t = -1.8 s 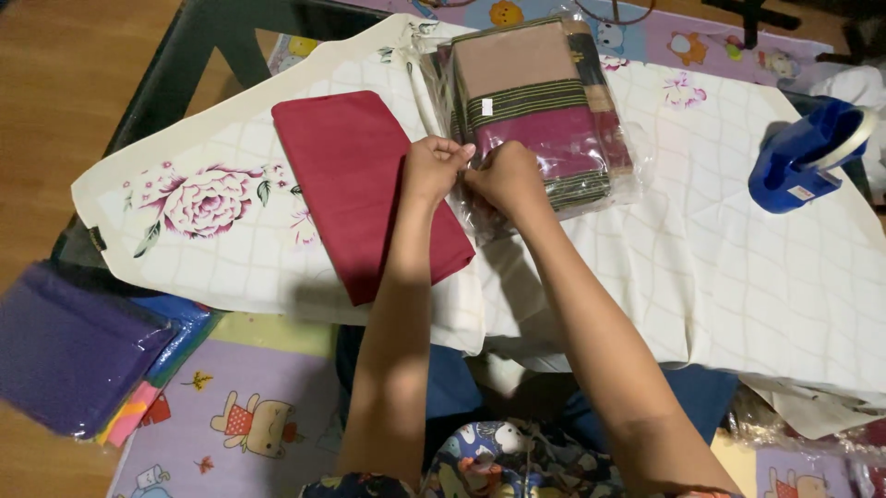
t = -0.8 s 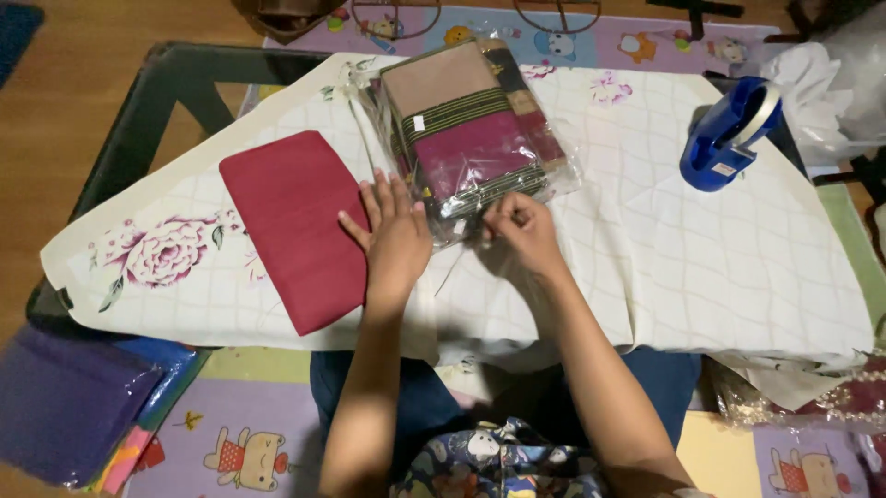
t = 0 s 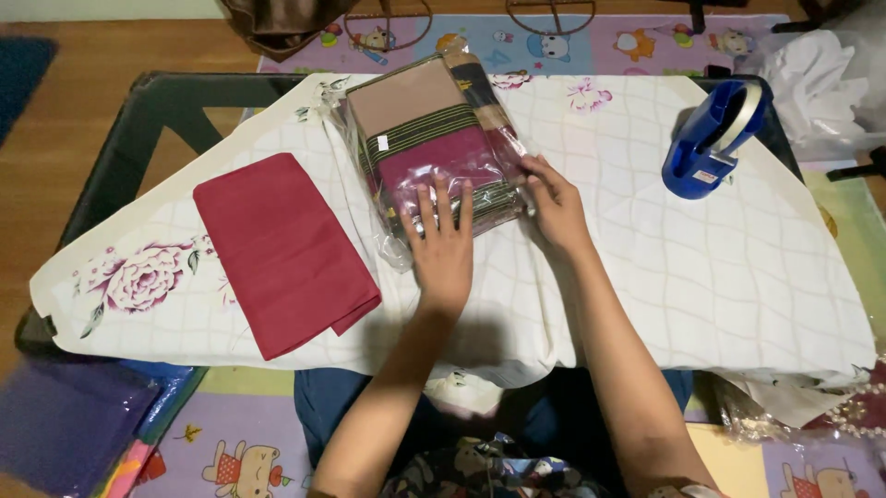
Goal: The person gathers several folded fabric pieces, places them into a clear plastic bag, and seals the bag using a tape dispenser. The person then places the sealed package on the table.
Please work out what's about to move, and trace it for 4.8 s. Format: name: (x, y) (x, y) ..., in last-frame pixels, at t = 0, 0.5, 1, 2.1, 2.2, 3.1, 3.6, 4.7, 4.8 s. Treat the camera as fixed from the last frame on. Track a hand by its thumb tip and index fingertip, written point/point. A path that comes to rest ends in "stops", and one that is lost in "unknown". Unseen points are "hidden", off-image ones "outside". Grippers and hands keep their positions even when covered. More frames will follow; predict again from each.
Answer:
clear plastic bag of folded striped fabrics: (432, 149) (439, 145) (444, 142) (498, 243) (490, 239) (510, 232) stops
left hand: (457, 219)/(466, 182) (480, 182)/(484, 160) (473, 172)/(487, 131) (412, 245)/(387, 224) (413, 240)/(380, 204) (501, 262)/(495, 215) (500, 261)/(494, 214) (412, 347)/(413, 350) (410, 343)/(393, 340)
right hand: (532, 181)/(522, 162) (550, 207)/(545, 207) (521, 212)/(507, 210) (600, 248)/(630, 234) (615, 239)/(644, 223) (497, 257)/(492, 214) (496, 258)/(492, 213) (668, 294)/(647, 306) (670, 293)/(648, 316)

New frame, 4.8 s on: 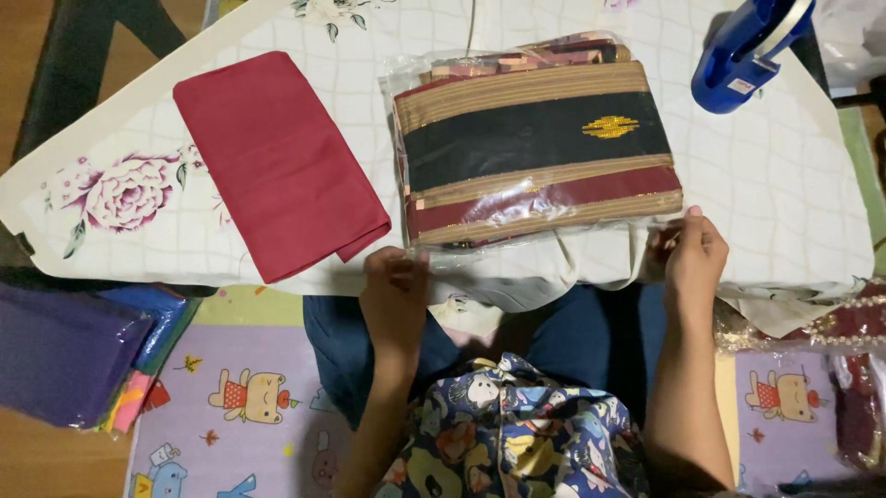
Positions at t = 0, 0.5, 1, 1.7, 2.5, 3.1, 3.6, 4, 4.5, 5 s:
clear plastic bag of folded striped fabrics: (536, 147) (538, 144) (536, 152) (522, 147) (527, 140) (521, 135) (545, 126) (435, 221) (182, 355) (63, 391)
left hand: (427, 259)/(407, 257) (429, 262)/(415, 262) (423, 267)/(422, 252) (484, 204)/(499, 172) (502, 149)/(498, 104) (420, 126)/(392, 115) (439, 164)/(420, 149) (353, 319)/(361, 278) outside/(242, 467) (191, 440)/(176, 419)
right hand: (700, 208)/(672, 233) (709, 200)/(685, 226) (705, 200)/(686, 222) (630, 150)/(625, 131) (505, 143)/(499, 92) (621, 88)/(647, 69) (680, 112)/(675, 112) unknown

